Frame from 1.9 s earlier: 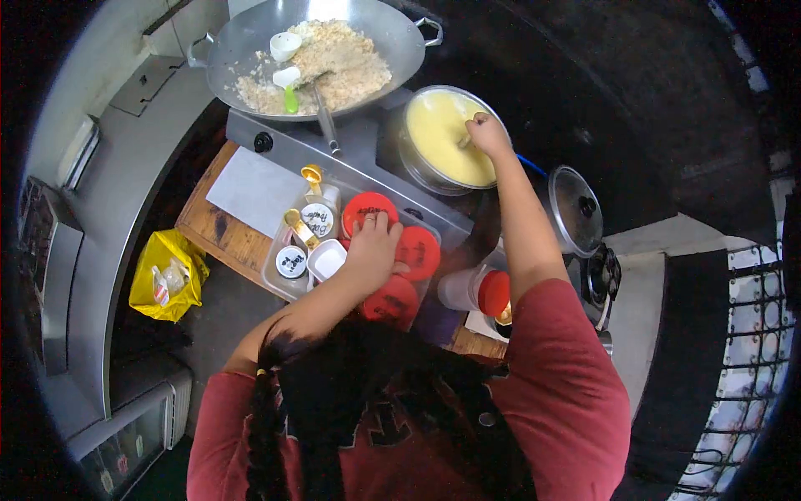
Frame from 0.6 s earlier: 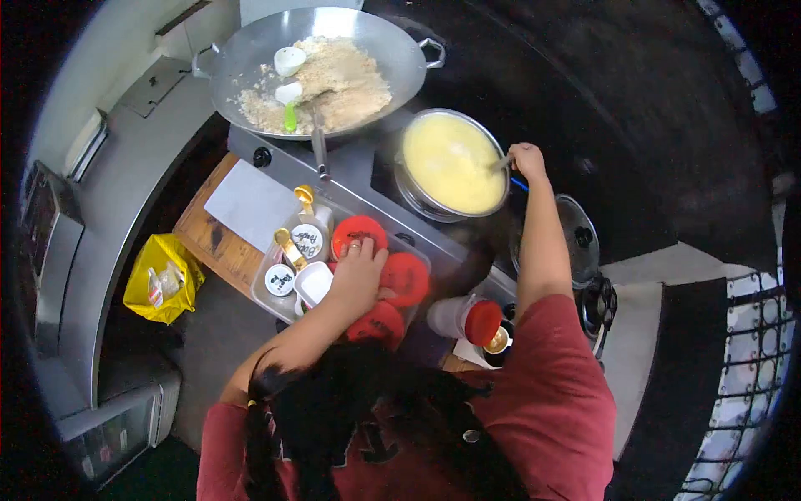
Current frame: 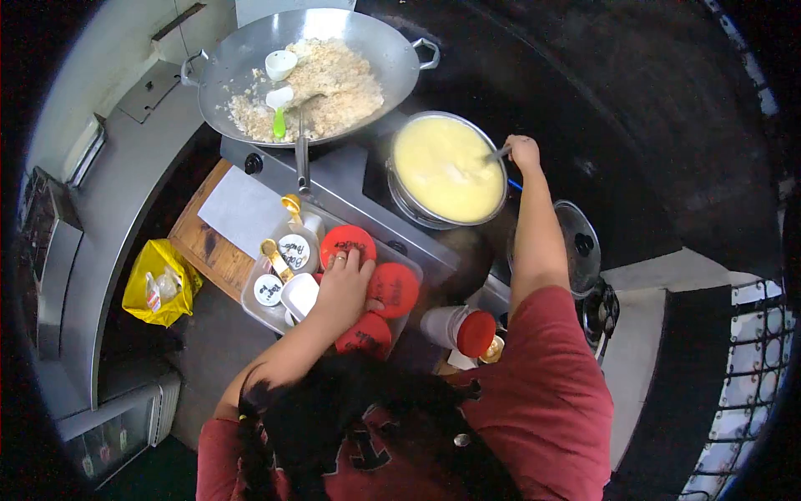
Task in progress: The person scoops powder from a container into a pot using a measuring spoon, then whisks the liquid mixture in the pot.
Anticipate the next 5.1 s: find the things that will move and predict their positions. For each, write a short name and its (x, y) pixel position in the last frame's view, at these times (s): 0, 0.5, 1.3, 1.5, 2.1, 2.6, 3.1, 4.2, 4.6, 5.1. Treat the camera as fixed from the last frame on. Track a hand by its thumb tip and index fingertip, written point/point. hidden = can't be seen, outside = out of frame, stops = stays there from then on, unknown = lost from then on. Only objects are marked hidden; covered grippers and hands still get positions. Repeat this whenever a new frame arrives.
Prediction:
metal wire whisk: (497, 155) (479, 155) (462, 133) (474, 130) (467, 133) (461, 156) (456, 141) (473, 170) (486, 156) (472, 171)
right hand: (507, 133)/(504, 140) (486, 133)/(489, 144) (475, 119)/(473, 127) (486, 115)/(484, 123) (472, 121)/(470, 128) (465, 135)/(469, 147) (469, 121)/(466, 131) (481, 143)/(481, 154) (497, 142)/(497, 154) (484, 152)/(484, 162)

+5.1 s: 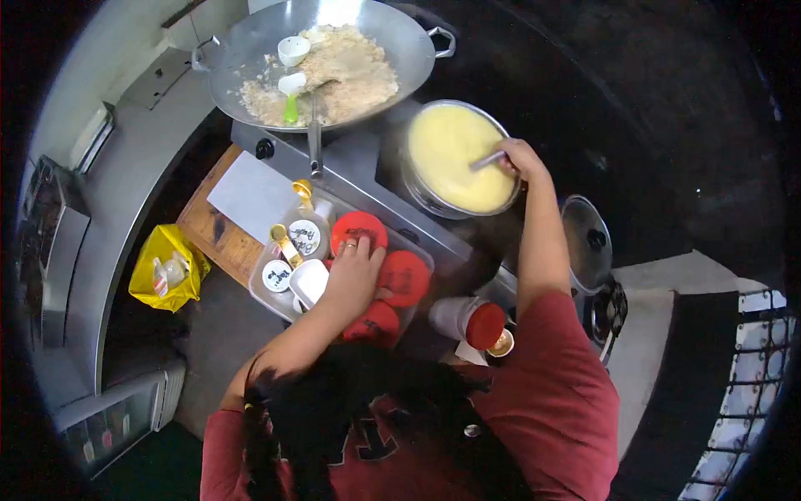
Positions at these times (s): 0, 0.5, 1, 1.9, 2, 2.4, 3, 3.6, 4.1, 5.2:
metal wire whisk: (486, 160) (503, 146) (496, 166) (469, 167) (478, 184) (480, 190) (468, 175) (485, 169) (491, 184) (497, 152)
right hand: (498, 142)/(498, 152) (518, 132)/(516, 140) (504, 145)/(506, 155) (485, 161)/(485, 164) (490, 172)/(493, 179) (483, 174)/(489, 182) (480, 169)/(482, 174) (502, 164)/(507, 166) (491, 171)/(494, 175) (500, 139)/(502, 146)

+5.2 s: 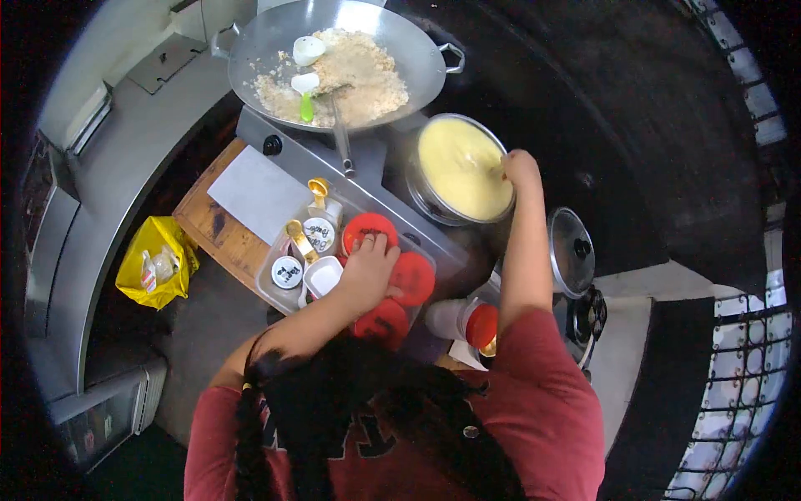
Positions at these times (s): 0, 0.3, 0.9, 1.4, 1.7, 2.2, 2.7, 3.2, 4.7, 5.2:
metal wire whisk: (498, 165) (474, 157) (451, 148) (465, 170) (463, 178) (482, 167) (467, 182) (496, 202) (501, 175) (477, 171)
right hand: (503, 154)/(503, 160) (475, 145)/(477, 151) (462, 137)/(466, 139) (460, 165)/(467, 167) (463, 162)/(466, 168) (486, 166)/(492, 170) (482, 165)/(483, 172) (495, 188)/(496, 193) (505, 170)/(510, 175) (482, 166)/(484, 171)

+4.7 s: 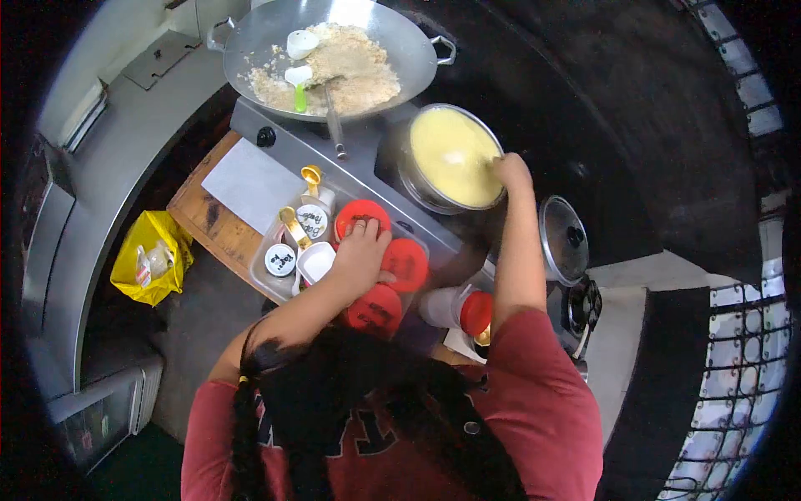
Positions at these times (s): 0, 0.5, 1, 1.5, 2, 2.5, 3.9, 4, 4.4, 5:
metal wire whisk: (492, 163) (468, 158) (484, 167) (461, 150) (454, 160) (440, 182) (466, 211) (468, 210) (472, 207) (478, 180)
left hand: (393, 276)/(384, 232) (390, 275)/(382, 231) (391, 276)/(383, 231) (392, 275)/(384, 231) (390, 275)/(383, 232) (391, 279)/(386, 234) (390, 268)/(387, 236) (383, 261)/(386, 237) (373, 251)/(388, 234) (371, 258)/(385, 229)
right hand: (496, 157)/(501, 163) (473, 154)/(475, 158) (478, 159)/(483, 160) (471, 150)/(476, 155) (457, 154)/(459, 154) (444, 180)/(445, 180) (470, 227)/(477, 222) (473, 225)/(479, 221) (493, 218)/(493, 215) (500, 168)/(496, 174)

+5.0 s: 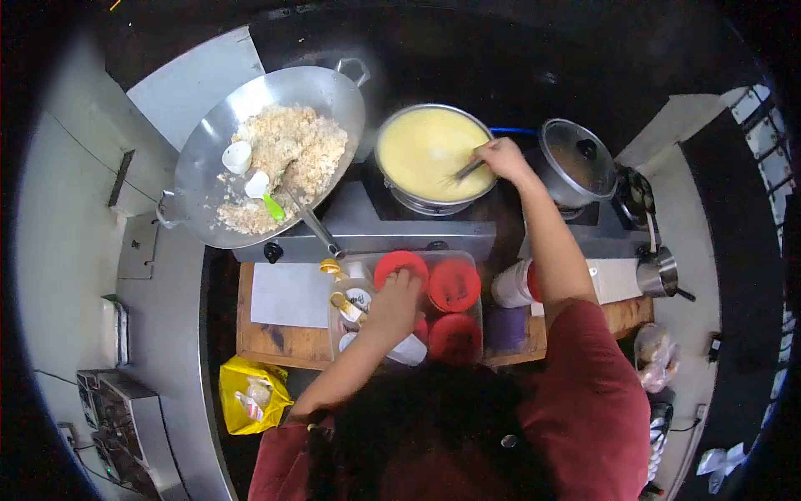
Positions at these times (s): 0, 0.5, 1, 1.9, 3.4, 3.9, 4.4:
metal wire whisk: (466, 170) (467, 145) (437, 162) (433, 171) (424, 133) (424, 125) (443, 150)
right hand: (477, 147)/(478, 152) (471, 133)/(472, 134) (436, 161)/(445, 163) (433, 165)/(440, 165) (421, 133)/(428, 129) (424, 115)/(433, 114) (451, 128)/(450, 135)

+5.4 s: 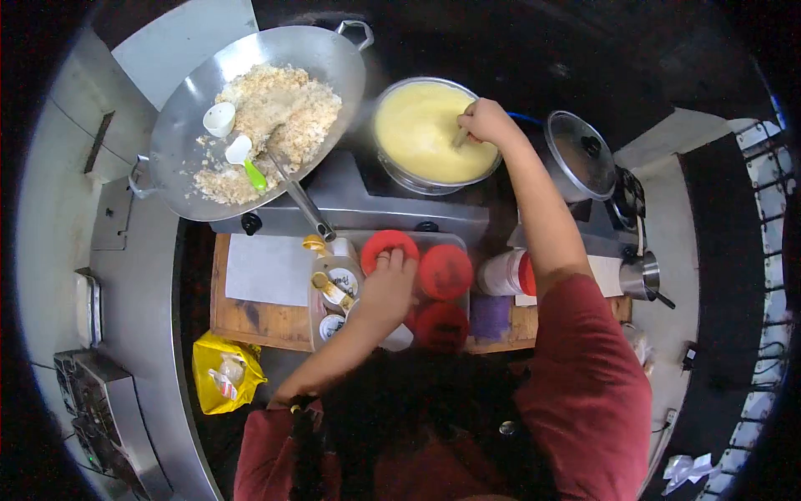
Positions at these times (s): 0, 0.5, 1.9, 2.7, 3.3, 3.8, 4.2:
metal wire whisk: (461, 135) (454, 132) (472, 114) (463, 123) (477, 129) (450, 132) (443, 141)
left hand: (414, 298)/(410, 260) (412, 297)/(408, 258) (402, 276)/(407, 257) stops
right hand: (459, 117)/(467, 122) (465, 114)/(464, 122) (481, 112)/(482, 105) (473, 116)/(476, 112) (480, 124)/(486, 117) (460, 125)/(464, 124) (455, 135)/(451, 133)

